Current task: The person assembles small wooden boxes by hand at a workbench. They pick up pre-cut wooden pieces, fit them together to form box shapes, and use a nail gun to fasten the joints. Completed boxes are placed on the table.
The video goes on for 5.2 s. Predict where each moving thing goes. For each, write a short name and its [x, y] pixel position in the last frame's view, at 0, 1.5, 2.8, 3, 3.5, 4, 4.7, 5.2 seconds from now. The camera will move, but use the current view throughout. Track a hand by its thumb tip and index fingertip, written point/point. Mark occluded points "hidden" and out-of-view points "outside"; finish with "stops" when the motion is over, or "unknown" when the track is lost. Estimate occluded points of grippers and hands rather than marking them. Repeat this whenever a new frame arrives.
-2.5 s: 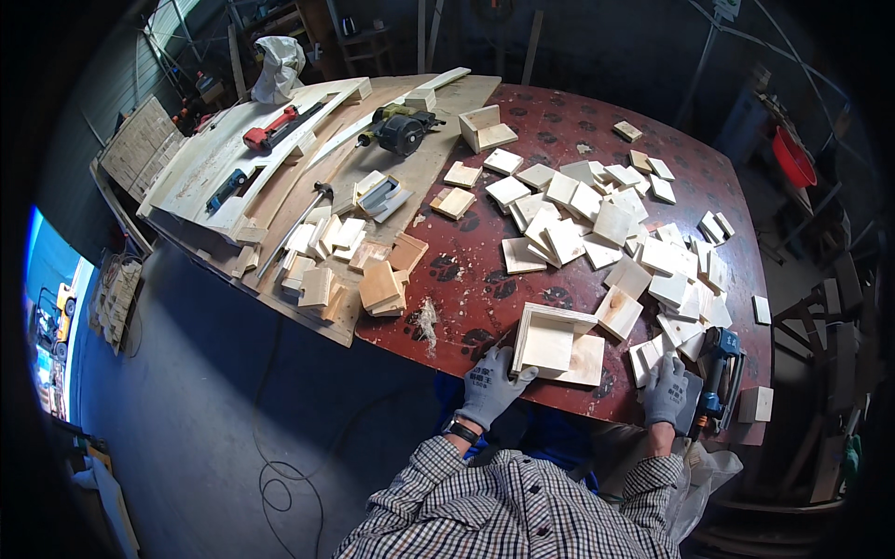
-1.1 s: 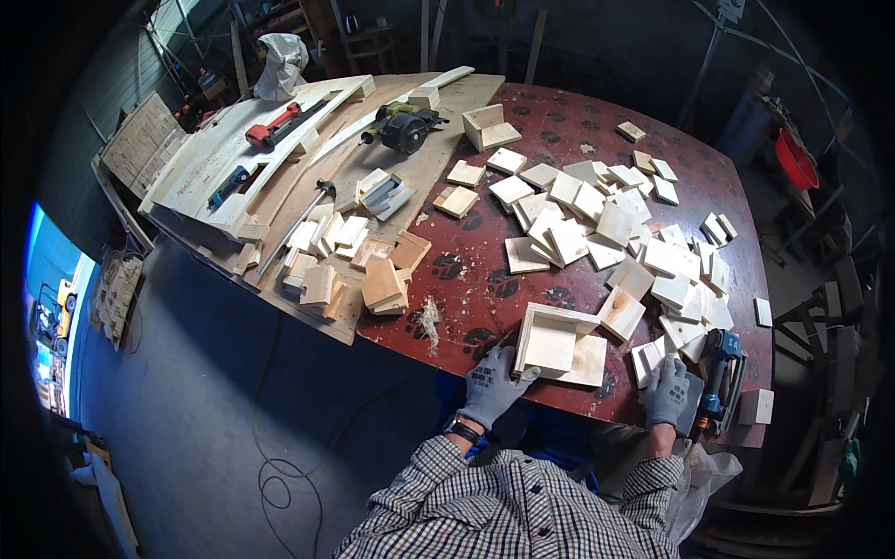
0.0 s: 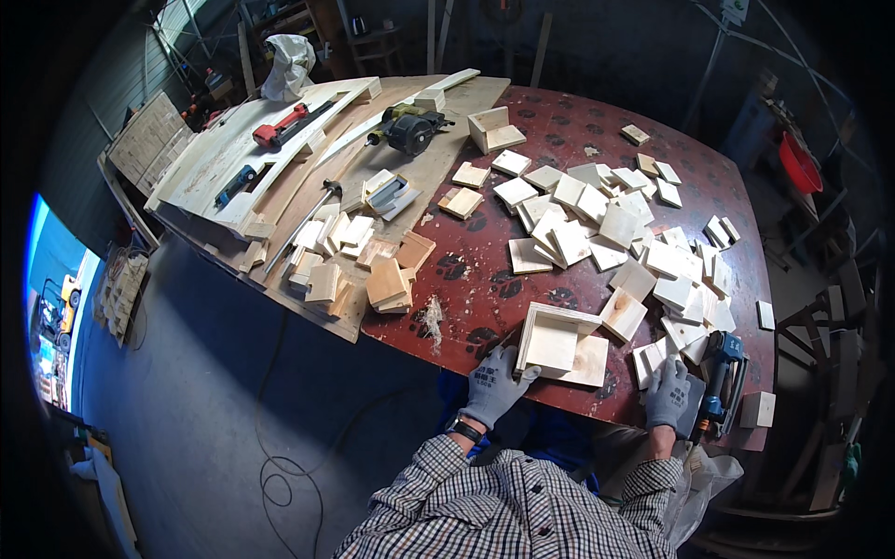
blue pneumatic nail gun: [722, 380] [722, 380] [721, 375] [718, 372] [720, 368] [737, 368] [738, 381] [738, 381]
dark gray rectangular block: [692, 405] [692, 405] [692, 405] [692, 405] [692, 405] [692, 405] [697, 397] [713, 409]
partly assembled wooden box: [555, 341] [542, 339] [527, 329] [529, 330] [530, 327] [532, 331] stops
left hand: [537, 369]/[514, 353] [533, 367]/[512, 351] [513, 359]/[490, 338] [516, 360]/[492, 339] [516, 361]/[495, 342] [519, 363]/[498, 345] stops
right hand: [659, 373]/[671, 358] [649, 383]/[656, 360] [692, 406]/[713, 399] [700, 383]/[720, 379] [703, 376]/[727, 370] [722, 371]/[744, 372] [667, 411]/[697, 388] [669, 326]/[693, 323]

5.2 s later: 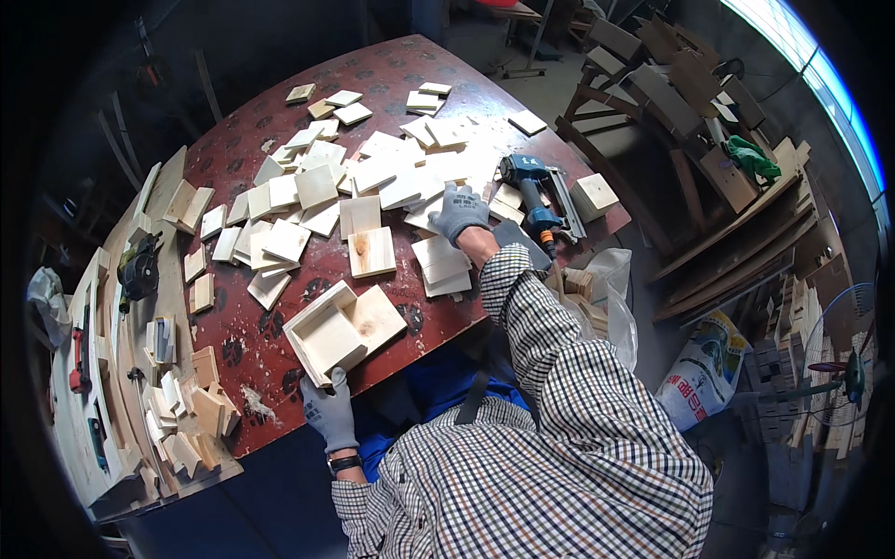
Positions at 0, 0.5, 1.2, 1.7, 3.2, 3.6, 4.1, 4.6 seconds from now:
partly assembled wooden box: [326, 334] [324, 334] [326, 334] [326, 336] [334, 333] [343, 325] [338, 330] [335, 334]
brown-grained square wooden panel: hidden hidden hidden hidden hidden hidden [429, 177] [417, 215]
pale square wooden panel: hidden hidden [446, 205] [385, 228] stops
right hand: [430, 216]/[453, 191] [365, 250]/[363, 209] [437, 230]/[459, 194] [441, 210]/[441, 185] [422, 224]/[429, 192] [424, 212]/[440, 176] [418, 192]/[422, 156] [435, 218]/[432, 204]

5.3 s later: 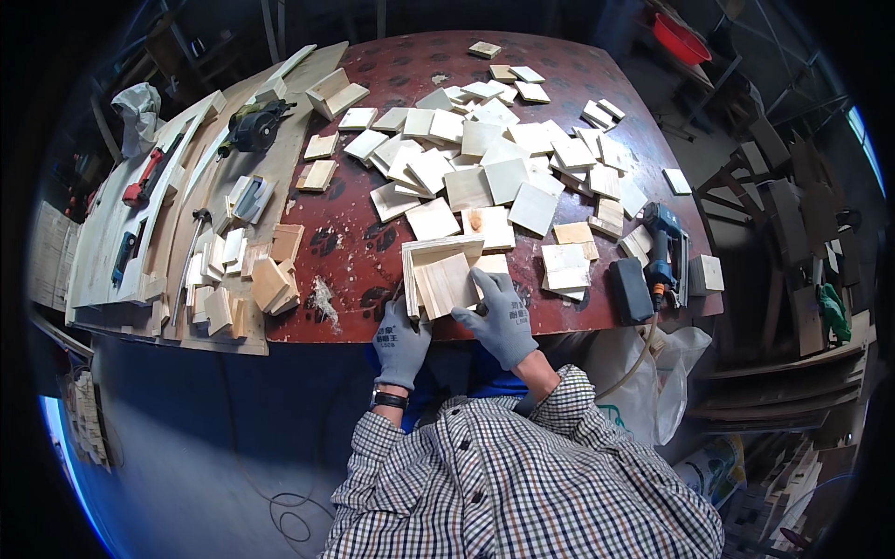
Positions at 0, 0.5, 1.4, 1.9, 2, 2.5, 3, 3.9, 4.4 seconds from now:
pale rectangular wooden piece: [565, 266] [565, 266] [565, 266] [565, 266] [565, 266] [565, 266] [559, 261] [590, 249] [583, 243]
right hand: [457, 310]/[475, 271] [448, 304]/[471, 267] [455, 310]/[469, 265] [452, 308]/[469, 266] [452, 309]/[469, 266] [559, 271]/[569, 246] [536, 289]/[572, 257] [604, 262]/[587, 247] [585, 266]/[588, 251]

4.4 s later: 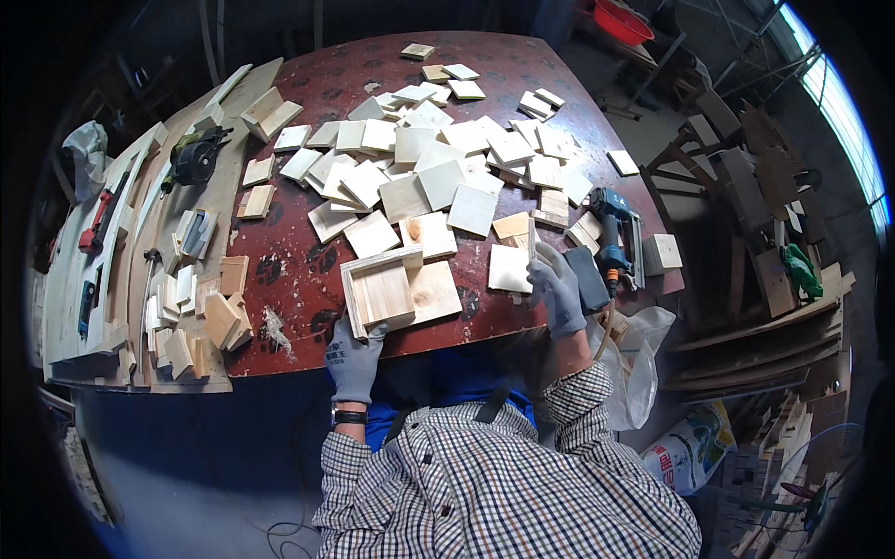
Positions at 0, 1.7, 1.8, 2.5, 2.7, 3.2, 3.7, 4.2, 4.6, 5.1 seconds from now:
partly assembled wooden box: [380, 291] [403, 278] stops
pale rectangular wooden piece: [531, 240] [524, 262] [523, 263] [523, 263] [523, 262] [523, 261] [522, 262] hidden hidden hidden
left hand: [387, 323]/[359, 316] [401, 314]/[380, 309] stops
right hand: [536, 265]/[538, 248] [517, 268]/[534, 242] [516, 268]/[534, 242] [517, 266]/[533, 239] [516, 267]/[533, 239] [516, 266]/[533, 239] [517, 267]/[534, 240] [498, 271]/[523, 241] stops

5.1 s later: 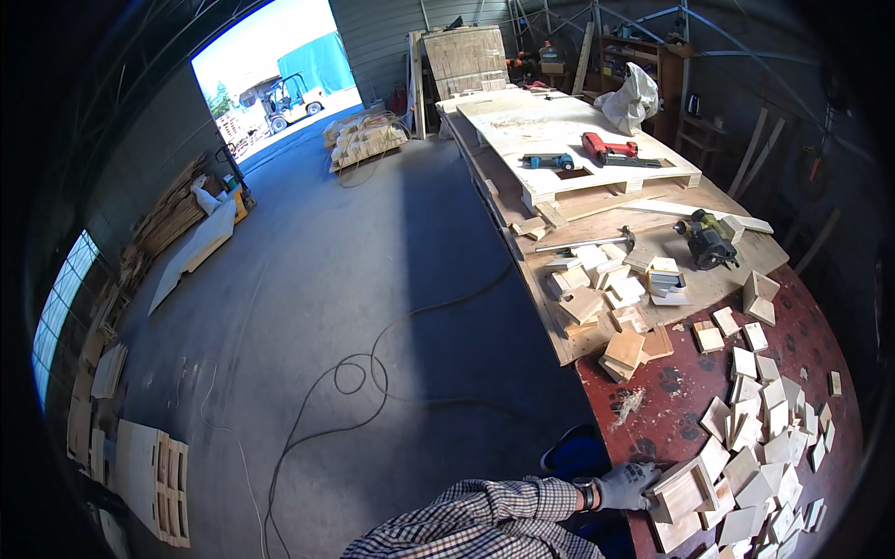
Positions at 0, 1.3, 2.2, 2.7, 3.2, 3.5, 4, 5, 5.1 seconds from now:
right hand: outside outside outside [686, 545]/[713, 551] stops

